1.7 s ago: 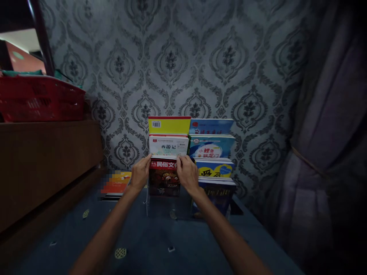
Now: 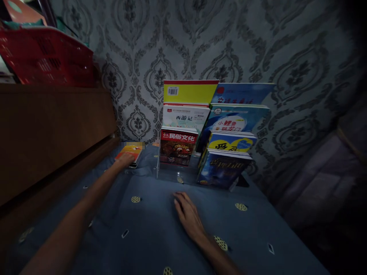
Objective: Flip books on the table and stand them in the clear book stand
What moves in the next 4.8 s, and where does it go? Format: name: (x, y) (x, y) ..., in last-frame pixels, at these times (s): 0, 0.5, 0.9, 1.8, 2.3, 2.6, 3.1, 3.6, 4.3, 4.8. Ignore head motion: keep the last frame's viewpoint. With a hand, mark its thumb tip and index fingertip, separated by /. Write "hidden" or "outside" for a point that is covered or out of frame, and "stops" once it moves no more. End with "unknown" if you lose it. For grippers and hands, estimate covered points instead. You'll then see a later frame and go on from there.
orange and yellow paperback book: (130, 155) (131, 157) (130, 188) (172, 225) (174, 226) stops
right hand: (176, 200)/(170, 195) (176, 200)/(170, 196) (176, 201)/(170, 196) (182, 200)/(178, 193) (166, 210)/(158, 196) (165, 211)/(155, 196) (179, 208)/(173, 197) (195, 198)/(187, 192) (197, 198)/(188, 189) (197, 195)/(190, 187)

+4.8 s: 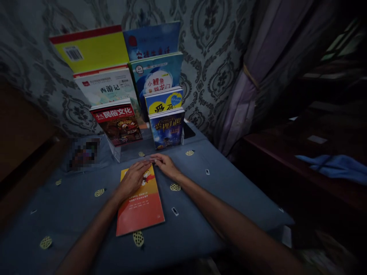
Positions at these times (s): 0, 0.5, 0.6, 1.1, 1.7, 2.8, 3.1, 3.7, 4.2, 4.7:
orange and yellow paperback book: (139, 196) (139, 197) (139, 197) (139, 197) (139, 197) (139, 196) (139, 195) (140, 188) (140, 183) (139, 186)
left hand: (144, 172)/(155, 165) (143, 173)/(154, 165) (144, 174)/(154, 167) (144, 175)/(156, 171) (145, 181)/(157, 179) (149, 195)/(160, 192) (152, 215)/(163, 205) (156, 214)/(163, 196) (156, 208)/(162, 194) (148, 208)/(154, 202)
right hand: (154, 160)/(148, 157) (153, 162)/(146, 159) (153, 163)/(146, 159) (153, 165)/(145, 163) (153, 168)/(146, 165) (150, 175)/(145, 168) (149, 175)/(144, 169) (151, 175)/(144, 170) (151, 175)/(143, 170) (155, 195)/(148, 183)

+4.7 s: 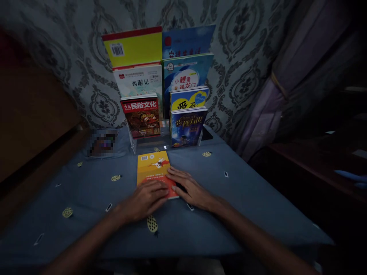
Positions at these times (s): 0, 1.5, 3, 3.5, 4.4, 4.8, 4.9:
left hand: (165, 197)/(171, 192) (142, 209)/(154, 202) (153, 158)/(149, 155) (149, 152)/(144, 156) (143, 177)/(144, 171) (148, 167)/(149, 163) (151, 165)/(153, 161)
right hand: (171, 187)/(164, 174) (169, 192)/(163, 177) (170, 193)/(165, 176) (170, 192)/(170, 165) (171, 185)/(166, 176) stops

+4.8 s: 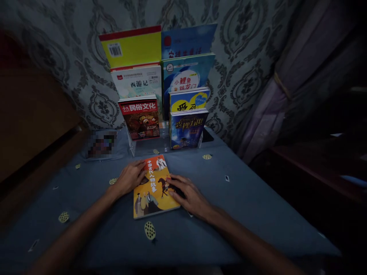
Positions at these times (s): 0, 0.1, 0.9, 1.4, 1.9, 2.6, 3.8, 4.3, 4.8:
left hand: (147, 170)/(148, 166) (150, 168)/(152, 164) (161, 166)/(166, 160) (165, 185)/(172, 179) (168, 211)/(181, 205) (137, 167)/(143, 161) (140, 166)/(149, 161) (151, 166)/(155, 161) (166, 180)/(162, 168)
right hand: (170, 192)/(164, 179) (170, 192)/(164, 180) (171, 191)/(165, 178) (178, 179)/(175, 163) (175, 183)/(167, 174) (149, 180)/(141, 174) (130, 215)/(119, 207) (126, 238)/(114, 233) (172, 160)/(168, 170)

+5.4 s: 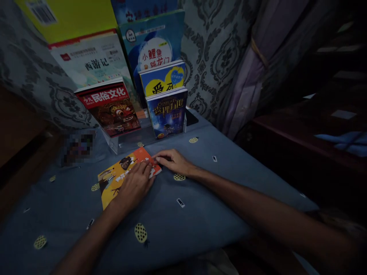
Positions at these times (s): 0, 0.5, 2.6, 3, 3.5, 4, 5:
orange and yellow paperback book: (127, 176) (128, 176) (137, 180) (137, 179) (137, 179) (137, 180) (139, 181)
left hand: (153, 175)/(154, 166) (154, 173)/(155, 167) (153, 208)/(152, 179) (155, 205)/(157, 188) (155, 205)/(156, 188) (140, 192)/(144, 175) (128, 170)/(128, 159)

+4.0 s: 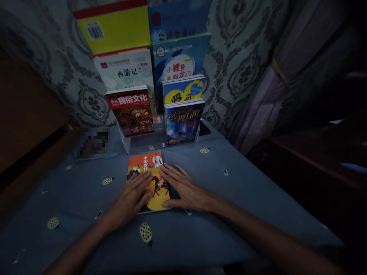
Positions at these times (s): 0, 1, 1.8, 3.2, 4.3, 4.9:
left hand: (149, 192)/(154, 177) (139, 170)/(139, 160) (138, 170)/(137, 159) (130, 163)/(135, 161) (122, 211)/(145, 198) (134, 171)/(139, 163)
right hand: (161, 208)/(157, 172) (138, 182)/(139, 161) (148, 167)/(155, 154) (158, 163)/(158, 162) (172, 187)/(158, 188) (138, 174)/(135, 162)

